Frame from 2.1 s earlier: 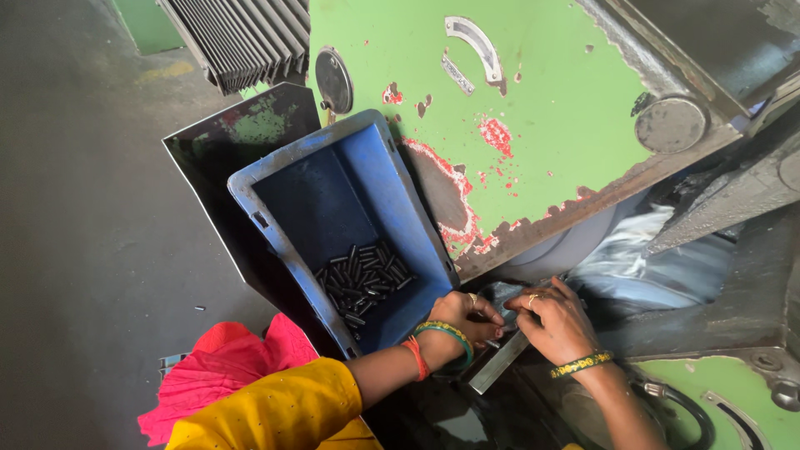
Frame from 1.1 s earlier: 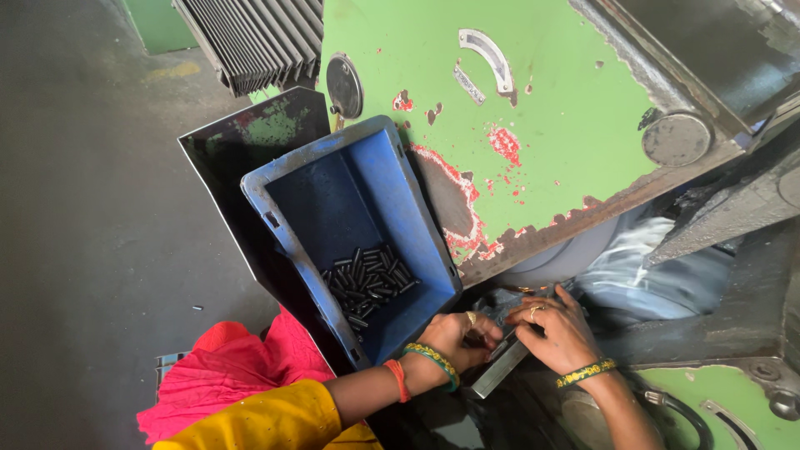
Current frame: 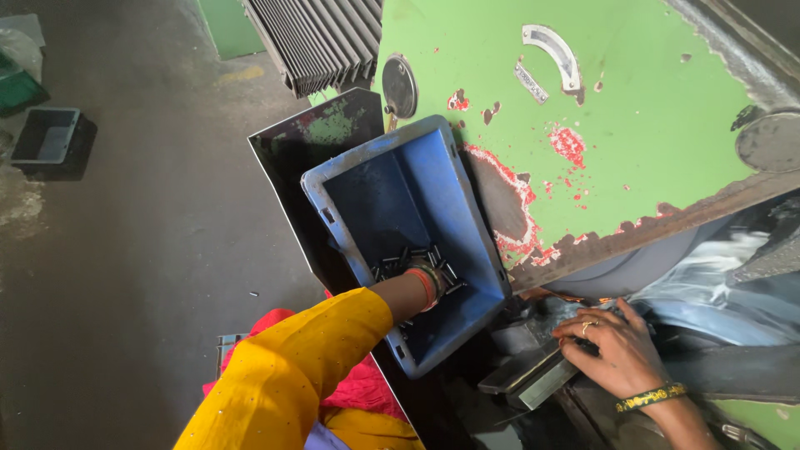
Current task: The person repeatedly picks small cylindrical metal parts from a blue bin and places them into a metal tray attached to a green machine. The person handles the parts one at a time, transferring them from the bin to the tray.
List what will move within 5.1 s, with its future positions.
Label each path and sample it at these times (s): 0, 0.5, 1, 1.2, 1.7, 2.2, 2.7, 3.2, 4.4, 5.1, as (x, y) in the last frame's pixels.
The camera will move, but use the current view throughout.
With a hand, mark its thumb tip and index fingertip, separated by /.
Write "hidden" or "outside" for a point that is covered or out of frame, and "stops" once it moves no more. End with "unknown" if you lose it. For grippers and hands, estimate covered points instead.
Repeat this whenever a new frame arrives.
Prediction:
small cylindrical metal pins: hidden hidden (525, 329) (551, 334) (563, 334) (549, 342) hidden hidden hidden hidden
left hand: (416, 307)/(430, 296) (419, 305)/(429, 295) (519, 321)/(509, 306) (546, 335)/(532, 319) (560, 344)/(544, 328) (545, 351)/(532, 338) (549, 361)/(549, 345) (464, 288)/(463, 278) (451, 294)/(458, 281) (560, 352)/(559, 341)
right hand: (566, 349)/(557, 333) (568, 344)/(561, 330) (574, 337)/(568, 328) (576, 335)/(572, 328) (585, 323)/(573, 315) (593, 326)/(571, 300) (554, 362)/(554, 325) (567, 352)/(558, 337) (575, 340)/(568, 330) (578, 330)/(569, 320)

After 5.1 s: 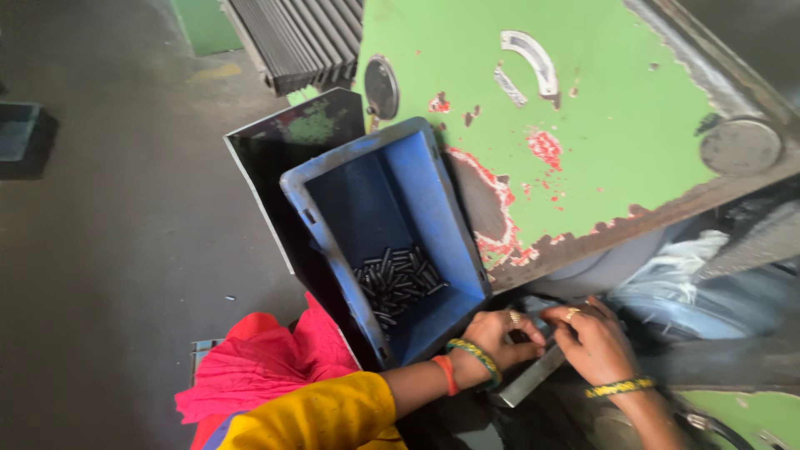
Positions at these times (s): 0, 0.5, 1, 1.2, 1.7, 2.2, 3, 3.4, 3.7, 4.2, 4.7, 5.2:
left hand: (538, 347)/(537, 337) (447, 304)/(457, 289) (422, 305)/(429, 292) (460, 295)/(461, 282) (537, 353)/(541, 340) (454, 298)/(461, 288) (423, 273)/(424, 267) (421, 277)/(421, 265) (426, 281)/(428, 266) (536, 349)/(538, 339) (434, 290)/(445, 282) (432, 293)/(435, 290)
right hand: (555, 326)/(547, 316) (550, 339)/(539, 306) (554, 330)/(543, 309) (557, 326)/(547, 309) (569, 320)/(556, 299) (550, 334)/(543, 302) (554, 330)/(550, 320) (561, 328)/(557, 324) (563, 326)/(559, 321) (567, 317)/(557, 296) (551, 336)/(547, 306) (552, 333)/(547, 327)

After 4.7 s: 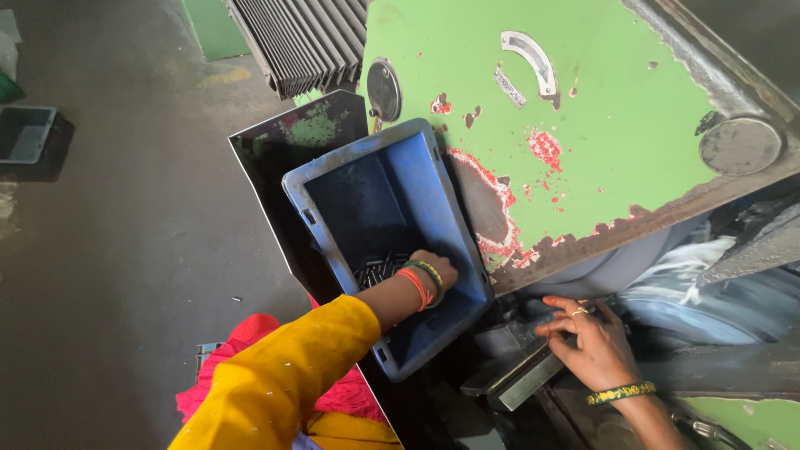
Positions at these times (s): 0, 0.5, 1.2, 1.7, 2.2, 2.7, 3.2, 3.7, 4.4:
left hand: (436, 292)/(447, 285) (434, 295)/(437, 293) (524, 355)/(528, 343) (460, 308)/(467, 299) (456, 306)/(462, 289) (544, 358)/(539, 347) (544, 341)/(549, 329) (402, 311)/(409, 308) (411, 302)/(418, 292)
right hand: (552, 339)/(548, 308) (553, 336)/(547, 330) (558, 327)/(552, 314) (544, 339)/(539, 304) (556, 332)/(548, 314) (558, 326)/(552, 298) (548, 342)/(548, 296) (545, 338)/(539, 306) (551, 327)/(545, 300)

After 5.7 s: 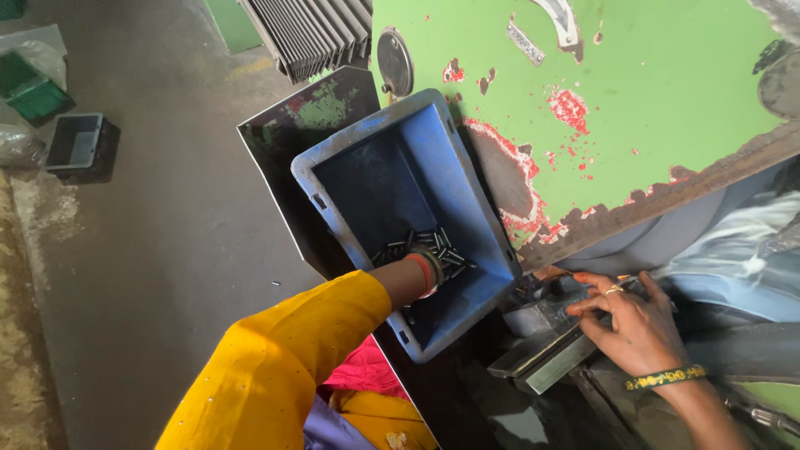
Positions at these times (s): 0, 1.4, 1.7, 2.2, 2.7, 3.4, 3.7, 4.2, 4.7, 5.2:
left hand: (418, 290)/(424, 284) (460, 291)/(468, 284) (426, 286)/(432, 279) (536, 320)/(534, 304) (560, 322)/(579, 316) (435, 293)/(444, 285) (505, 296)/(505, 288) (565, 328)/(574, 321) (420, 298)/(428, 294) (479, 277)/(476, 275)
right hand: (581, 320)/(578, 278) (582, 322)/(578, 282) (584, 320)/(580, 296) (591, 307)/(586, 298) (583, 314)/(583, 274) (586, 312)/(583, 282) (590, 307)/(583, 288) (583, 309)/(579, 273) (578, 317)/(575, 278) (581, 311)/(578, 277)

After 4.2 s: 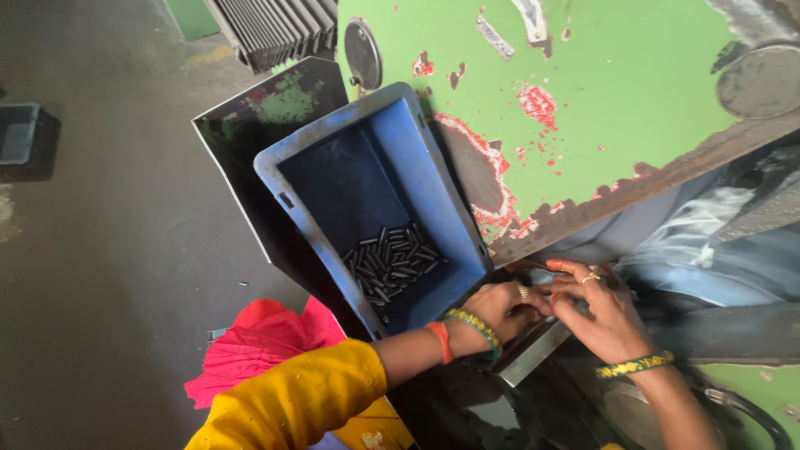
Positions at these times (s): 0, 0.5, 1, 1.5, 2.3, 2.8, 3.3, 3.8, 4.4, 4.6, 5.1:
left hand: (542, 319)/(549, 312) (397, 294)/(405, 289) (455, 271)/(452, 269) (536, 331)/(539, 314) (391, 312)/(401, 295) (512, 304)/(520, 290) (540, 316)/(548, 305) (385, 278)/(391, 273) (384, 288)/(394, 278) (385, 289)/(396, 283) (434, 266)/(440, 262)
right hand: (558, 299)/(553, 264) (554, 307)/(549, 268) (556, 301)/(553, 267) (567, 291)/(561, 282) (555, 311)/(556, 293) (565, 296)/(559, 267) (559, 301)/(556, 267) (548, 306)/(544, 268) (555, 299)/(553, 269) (559, 298)/(555, 264) (571, 296)/(562, 269)

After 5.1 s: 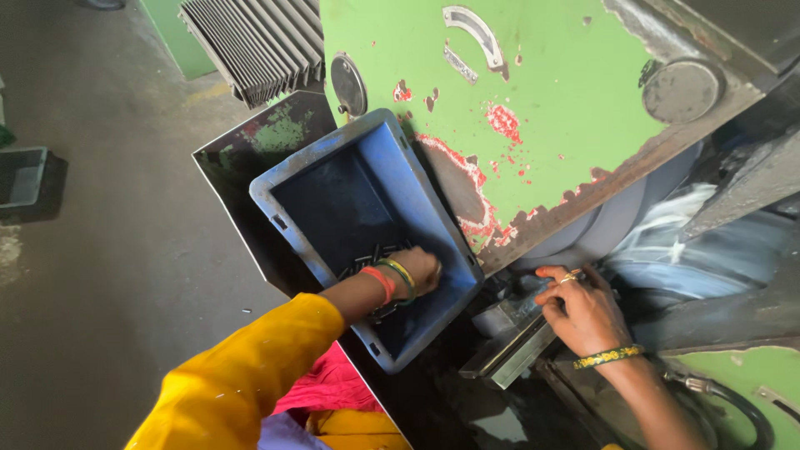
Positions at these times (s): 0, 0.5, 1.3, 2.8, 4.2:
left hand: (423, 280)/(429, 277) (526, 331)/(530, 315) (423, 298)/(431, 287) (424, 287)/(433, 277) (484, 293)/(480, 284)
right hand: (548, 299)/(538, 275) (552, 299)/(544, 275) (544, 309)/(539, 304) (538, 312)/(529, 284) (536, 320)/(532, 307)

